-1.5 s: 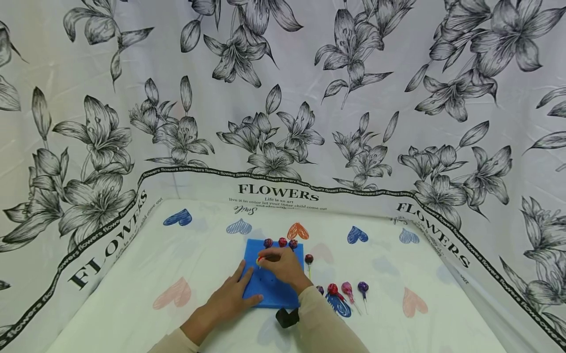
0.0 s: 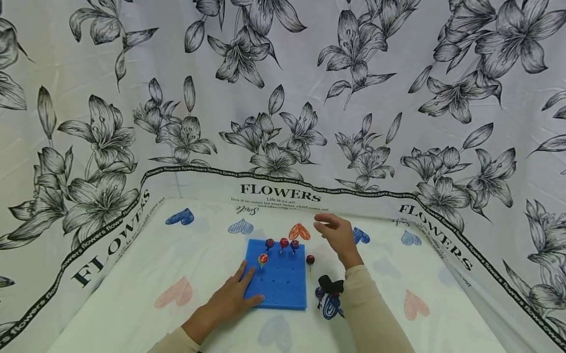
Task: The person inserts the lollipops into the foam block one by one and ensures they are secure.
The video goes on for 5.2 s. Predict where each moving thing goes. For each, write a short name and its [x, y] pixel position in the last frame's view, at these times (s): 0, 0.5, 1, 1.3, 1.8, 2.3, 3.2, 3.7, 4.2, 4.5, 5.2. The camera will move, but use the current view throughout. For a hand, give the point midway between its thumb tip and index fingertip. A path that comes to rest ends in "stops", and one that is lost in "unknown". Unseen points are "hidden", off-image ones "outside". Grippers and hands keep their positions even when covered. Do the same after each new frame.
dark red lollipop with yellow stick: [310, 261] [310, 261] [310, 261] [310, 260] [310, 260] [313, 247] [298, 235] [288, 240] [282, 247] [281, 252] [281, 255]
right hand: [308, 221] [306, 234] [303, 248] [302, 255] [302, 258] [306, 242] [293, 230] [282, 235] [275, 243] [273, 248] [274, 254]

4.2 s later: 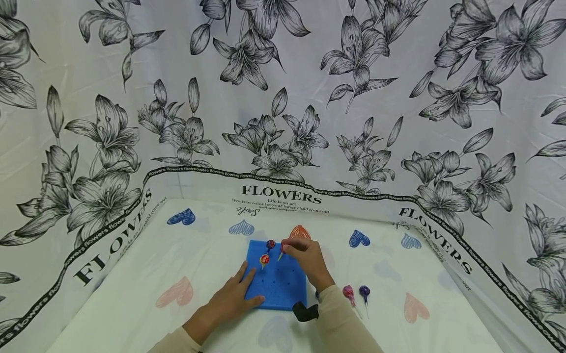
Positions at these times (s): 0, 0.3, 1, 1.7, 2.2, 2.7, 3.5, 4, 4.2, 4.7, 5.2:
dark red lollipop with yellow stick: [284, 248] [283, 253] [282, 256] [280, 262] stops
right hand: [277, 244] [275, 249] [275, 255] [271, 260] [279, 252] [302, 233] [362, 243] [362, 264] [361, 272] [358, 283] [362, 287]

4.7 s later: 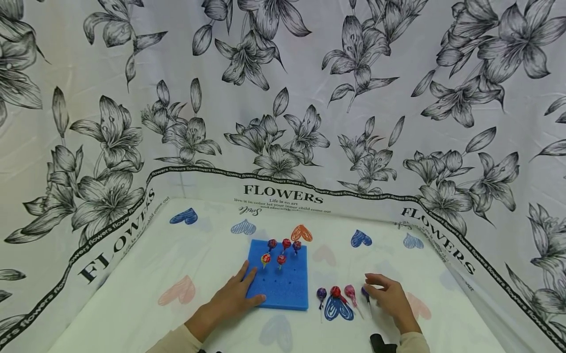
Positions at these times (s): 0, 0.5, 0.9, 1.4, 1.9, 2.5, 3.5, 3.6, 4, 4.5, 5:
purple lollipop: [365, 291] [364, 291] [364, 292] [367, 278] [364, 255] [327, 241] [300, 253] [299, 254] [300, 256] [297, 261] [297, 261]
right hand: [360, 282] [363, 287] [358, 289] [362, 275] [359, 251] [321, 237] [295, 249] [295, 251] [295, 254] [290, 258] [290, 258]

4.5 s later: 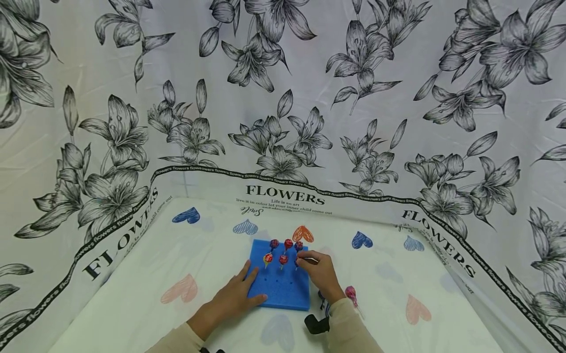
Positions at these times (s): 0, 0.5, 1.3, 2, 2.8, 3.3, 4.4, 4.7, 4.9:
pink lollipop: [350, 292] [350, 292] [350, 292] [350, 292] [350, 292] [351, 293] [349, 291] [354, 281] [356, 269]
right hand: [292, 258] [292, 258] [327, 232] [359, 251] [347, 277] [343, 284] [340, 288] [346, 276] [349, 264]

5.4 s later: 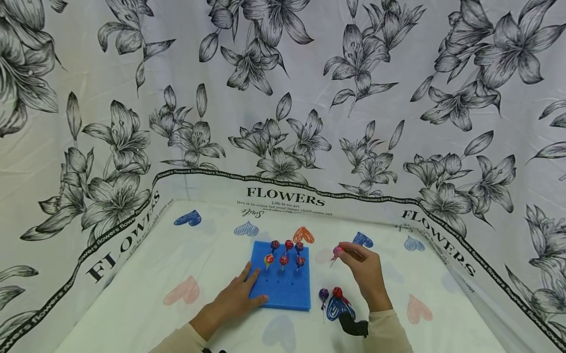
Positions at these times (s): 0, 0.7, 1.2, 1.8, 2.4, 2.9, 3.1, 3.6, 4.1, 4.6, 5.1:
pink lollipop: [338, 252] [304, 244] [282, 253] [273, 264] [272, 266] [270, 271] stops
right hand: [334, 250] [300, 242] [277, 251] [268, 263] [266, 264] [261, 271] [261, 271] [274, 258] [316, 236] [344, 246] [339, 270]

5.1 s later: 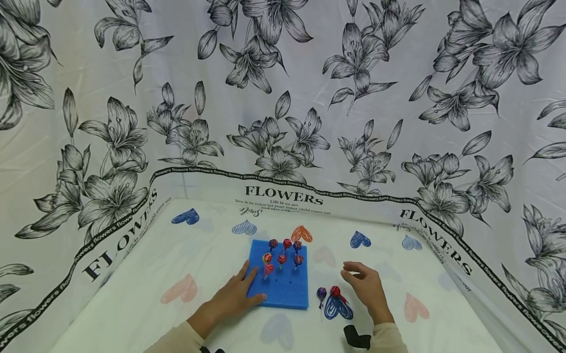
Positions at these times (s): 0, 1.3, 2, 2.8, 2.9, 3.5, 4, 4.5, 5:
red lollipop: [335, 291] [338, 278] [322, 250] [289, 257] [287, 260] [282, 268] stops
right hand: [337, 269] [329, 276] [317, 247] [283, 256] [281, 258] [276, 267] [272, 271] [271, 272] [287, 258]

